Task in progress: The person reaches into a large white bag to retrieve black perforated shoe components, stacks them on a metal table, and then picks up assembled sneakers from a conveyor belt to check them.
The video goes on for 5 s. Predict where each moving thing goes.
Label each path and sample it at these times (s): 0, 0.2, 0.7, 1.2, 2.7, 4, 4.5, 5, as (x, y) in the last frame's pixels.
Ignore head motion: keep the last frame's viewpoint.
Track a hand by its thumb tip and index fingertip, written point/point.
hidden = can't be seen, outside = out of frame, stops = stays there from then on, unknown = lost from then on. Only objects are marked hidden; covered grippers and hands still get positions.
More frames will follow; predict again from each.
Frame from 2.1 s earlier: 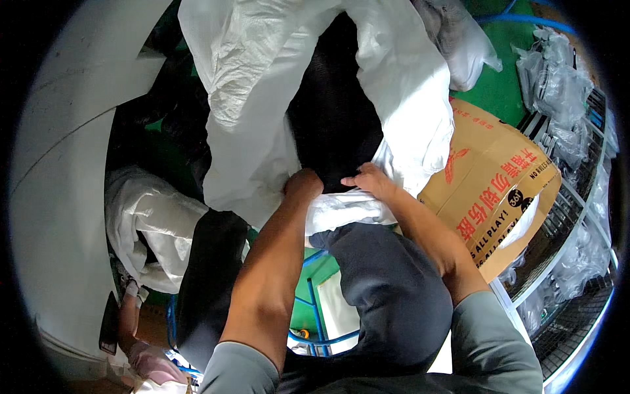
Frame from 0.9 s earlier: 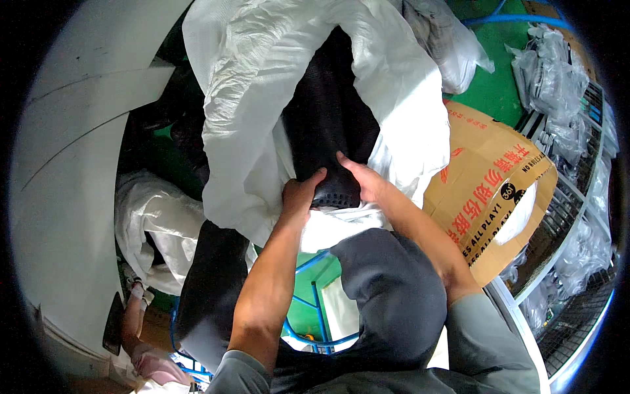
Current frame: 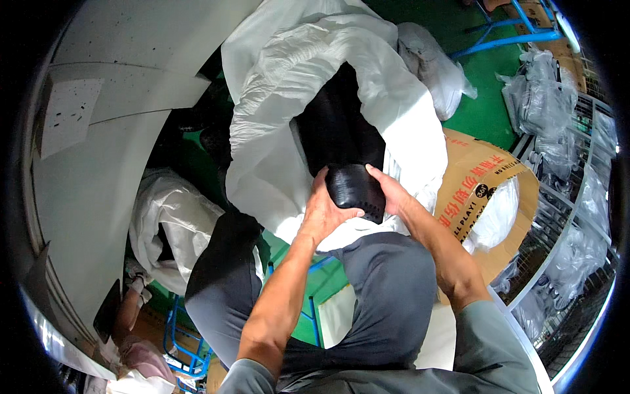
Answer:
tall stack of black shoe inserts: (352, 182) (363, 179) (387, 178) outside hidden hidden hidden hidden
left hand: (360, 213)/(328, 167) (372, 204)/(344, 150) (386, 196)/(386, 137) outside/(164, 275) (70, 333)/(79, 353) (74, 349)/(79, 361) (55, 320)/(67, 333) (68, 327)/(81, 335)
right hand: (367, 164)/(352, 173) (379, 155)/(359, 163) (404, 155)/(384, 142) outside/(239, 325) unknown

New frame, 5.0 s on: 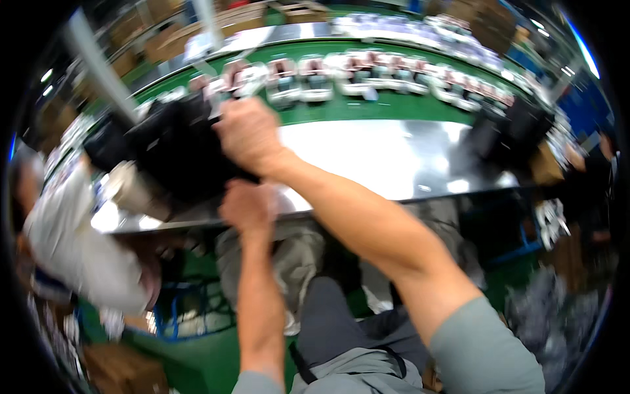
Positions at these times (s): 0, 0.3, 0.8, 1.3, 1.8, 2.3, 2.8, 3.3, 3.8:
short stack of black shoe inserts: (222, 153) (227, 155) (275, 143) hidden hidden hidden hidden hidden hidden
bundle of black shoe inserts: hidden hidden hidden hidden hidden (432, 228) (425, 252) (421, 250) (434, 261)
left hand: (268, 182)/(241, 193) (263, 178)/(233, 189) (337, 245)/(334, 243) (406, 271)/(401, 277) (444, 213)/(443, 204) (442, 203)/(445, 186) (415, 252)/(410, 251) (423, 236)/(419, 234) (424, 246)/(424, 253)
right hand: (217, 126)/(230, 120) (231, 127)/(244, 119) (343, 263)/(343, 252) (419, 276)/(416, 275) (468, 265)/(473, 260) (434, 235)/(444, 235) (441, 224)/(444, 225) (435, 246)/(431, 247) (440, 269)/(436, 270)

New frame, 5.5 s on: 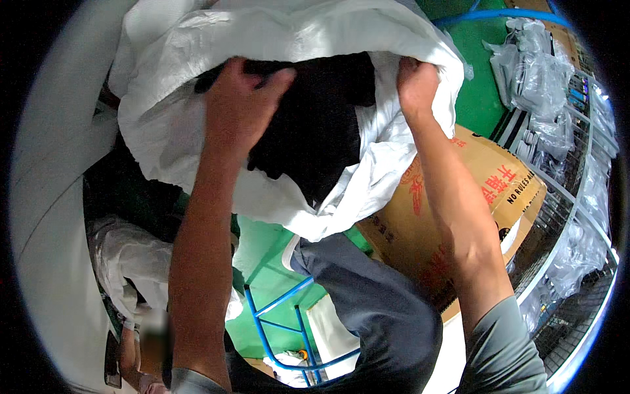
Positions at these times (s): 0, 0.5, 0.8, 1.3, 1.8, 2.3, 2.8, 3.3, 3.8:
large white woven bag: (290, 113) (301, 113) (278, 100) (295, 100) stops
small bunch of black shoe inserts: hidden (347, 56) (349, 60) (360, 75) (382, 109) (365, 118) (355, 238) (337, 393) (317, 211)
right hand: (409, 57)/(412, 50) (371, 47)/(372, 23) (356, 43)/(363, 34) (359, 55)/(363, 35) (387, 98)/(386, 96) (395, 110)/(364, 109) (468, 223)/(399, 164) outside/(307, 366) (312, 197)/(293, 161)

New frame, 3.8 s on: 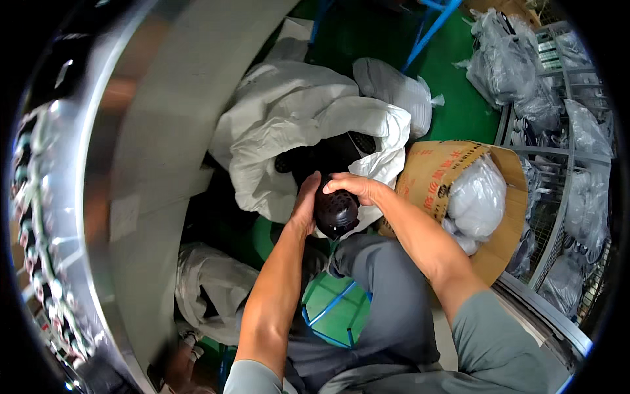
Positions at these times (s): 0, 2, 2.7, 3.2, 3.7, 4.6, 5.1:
large white woven bag: (310, 143) (255, 117) (300, 159) stops
nested stack of black shoe inserts: hidden (266, 105) (284, 136) (321, 138) (333, 177) (316, 187) hidden
left hand: (315, 173)/(322, 177) (195, 165)/(212, 98) (267, 127)/(255, 122) (290, 137)/(288, 133) (292, 177)/(299, 171) (287, 184)/(301, 182) (252, 113)/(239, 102)
right hand: (324, 191)/(321, 185) (247, 82)/(253, 69) (292, 96)/(293, 92) (330, 143)/(340, 122) (347, 210)/(364, 164) (324, 172)/(322, 175) (297, 122)/(309, 126)

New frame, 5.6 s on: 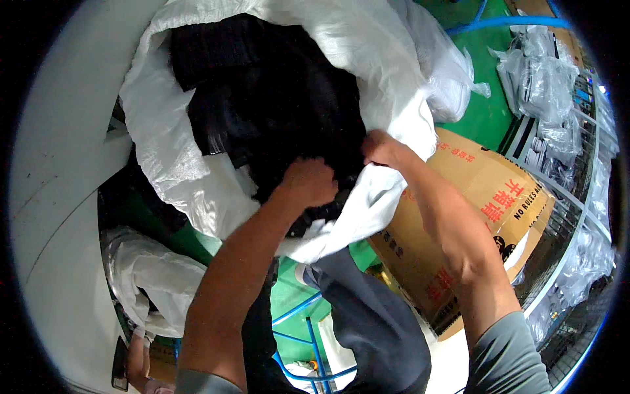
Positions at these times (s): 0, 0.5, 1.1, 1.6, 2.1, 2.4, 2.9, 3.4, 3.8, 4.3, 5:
long stack of black shoe inserts: (330, 113) (331, 119) (325, 118) (324, 118) (316, 116) (317, 113) (314, 108) (332, 111) (339, 127) (346, 147) (311, 104)
left hand: (333, 185)/(321, 179) (325, 173)/(317, 160) (322, 171)/(321, 159) (321, 170)/(319, 158) (306, 151)/(297, 144) (307, 153)/(299, 142) (306, 159)/(302, 146) (321, 160)/(309, 142) (345, 148)/(319, 131) (357, 174)/(313, 137) (329, 100)/(261, 79)
right hand: (362, 148)/(364, 148) (341, 135)/(356, 128) (333, 136)/(356, 121) (332, 109)/(338, 118) (335, 120)/(352, 129) (339, 121)/(354, 126) (325, 81)/(342, 89) (361, 73)/(361, 78) (360, 76)/(360, 80) (384, 112)/(376, 112) (338, 45)/(329, 59)

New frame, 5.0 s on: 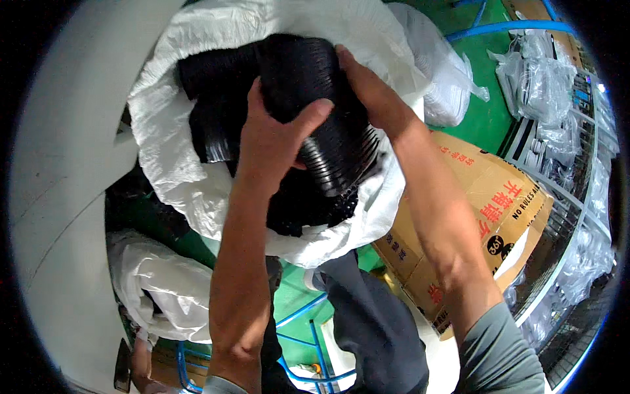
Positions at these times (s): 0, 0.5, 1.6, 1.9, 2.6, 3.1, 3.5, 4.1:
long stack of black shoe inserts: (315, 108) (345, 174) hidden hidden hidden hidden hidden hidden
left hand: (333, 106)/(266, 84) (284, 135)/(320, 139) unknown
right hand: (341, 51)/(332, 64) (351, 91)/(343, 93) unknown

